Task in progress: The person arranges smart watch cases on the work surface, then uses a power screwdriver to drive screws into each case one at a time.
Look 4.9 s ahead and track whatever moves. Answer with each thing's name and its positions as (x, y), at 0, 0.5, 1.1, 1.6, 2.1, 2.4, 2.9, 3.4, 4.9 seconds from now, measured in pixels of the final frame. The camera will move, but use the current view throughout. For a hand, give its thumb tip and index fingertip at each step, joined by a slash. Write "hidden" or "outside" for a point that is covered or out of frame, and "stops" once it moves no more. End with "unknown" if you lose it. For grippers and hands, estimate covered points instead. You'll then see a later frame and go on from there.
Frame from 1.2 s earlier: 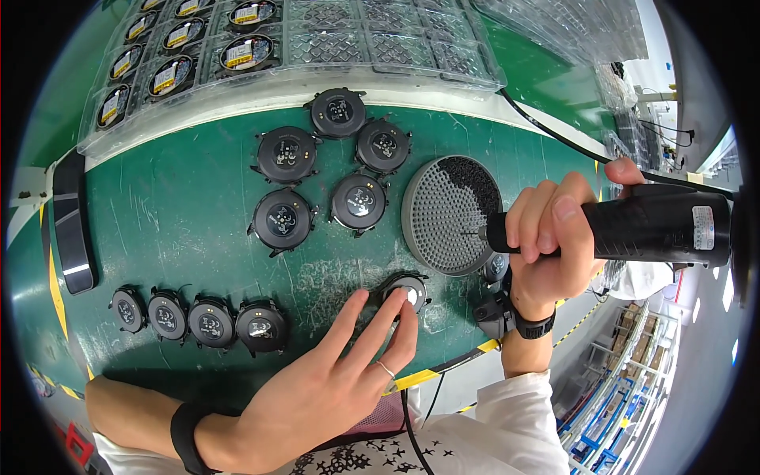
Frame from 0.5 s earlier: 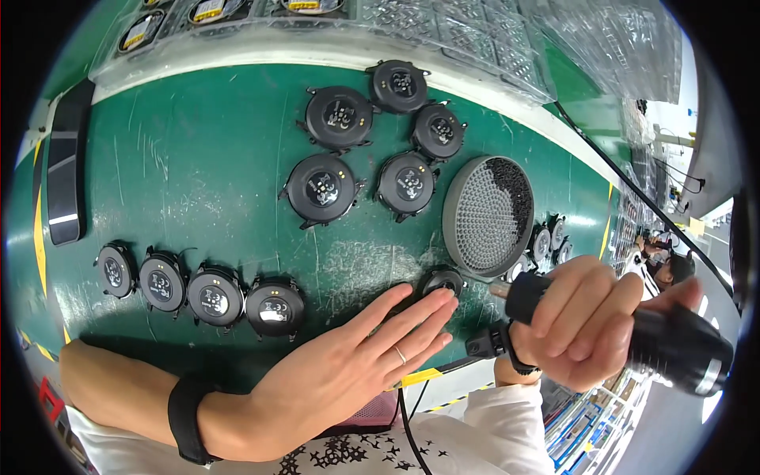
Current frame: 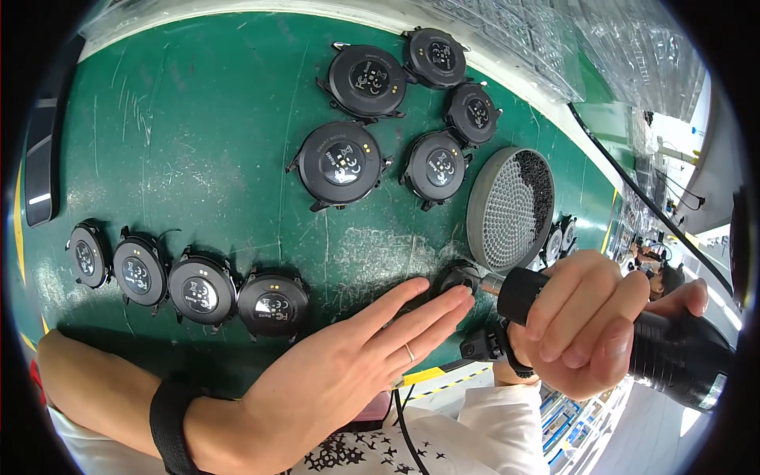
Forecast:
black power screwdriver: (617, 336) (588, 345) (653, 313) (659, 269) (651, 267) (652, 267) (655, 322) (620, 339) (607, 337)
round black smart watch case: (457, 281) (459, 278) (435, 276) (436, 277) (440, 279) (444, 282) (458, 285) stops
left hand: (384, 358)/(442, 310) (386, 359)/(438, 309) (391, 361)/(441, 312) (382, 354)/(410, 310) (377, 339)/(398, 304) (383, 341)/(407, 308) (388, 355)/(426, 316) (395, 359)/(434, 318) (401, 365)/(437, 322)
right hand: (618, 345)/(715, 280) (602, 360)/(689, 327) (658, 295)/(715, 250) (644, 245)/(695, 195) (640, 244)/(694, 192) (638, 242)/(692, 199) (656, 309)/(710, 273) (614, 350)/(710, 285) (621, 345)/(696, 281)

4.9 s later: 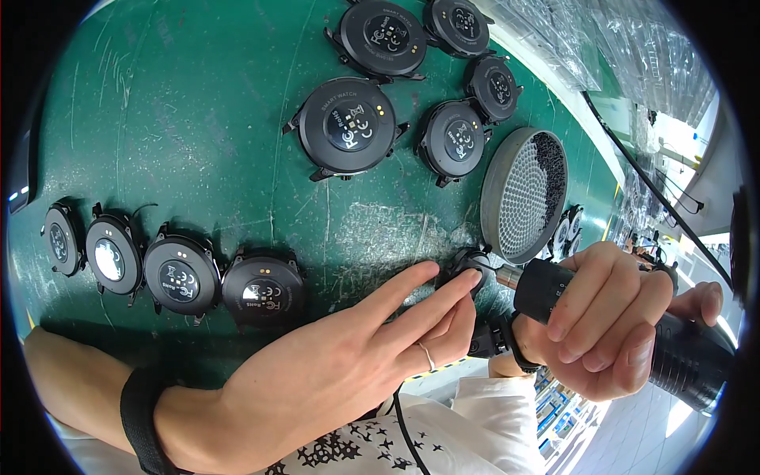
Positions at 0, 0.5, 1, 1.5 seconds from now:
black power screwdriver: (629, 336) (601, 338) (652, 356) (655, 234)
round black smart watch case: (468, 270) (471, 268) (456, 261) (406, 209)
left hand: (401, 355)/(439, 310) (398, 348)/(440, 309) (374, 333)/(424, 291) (359, 331)/(415, 253)
right hand: (642, 344)/(716, 284) (625, 329)/(697, 254) (581, 322)/(681, 243) (641, 222)/(651, 178)

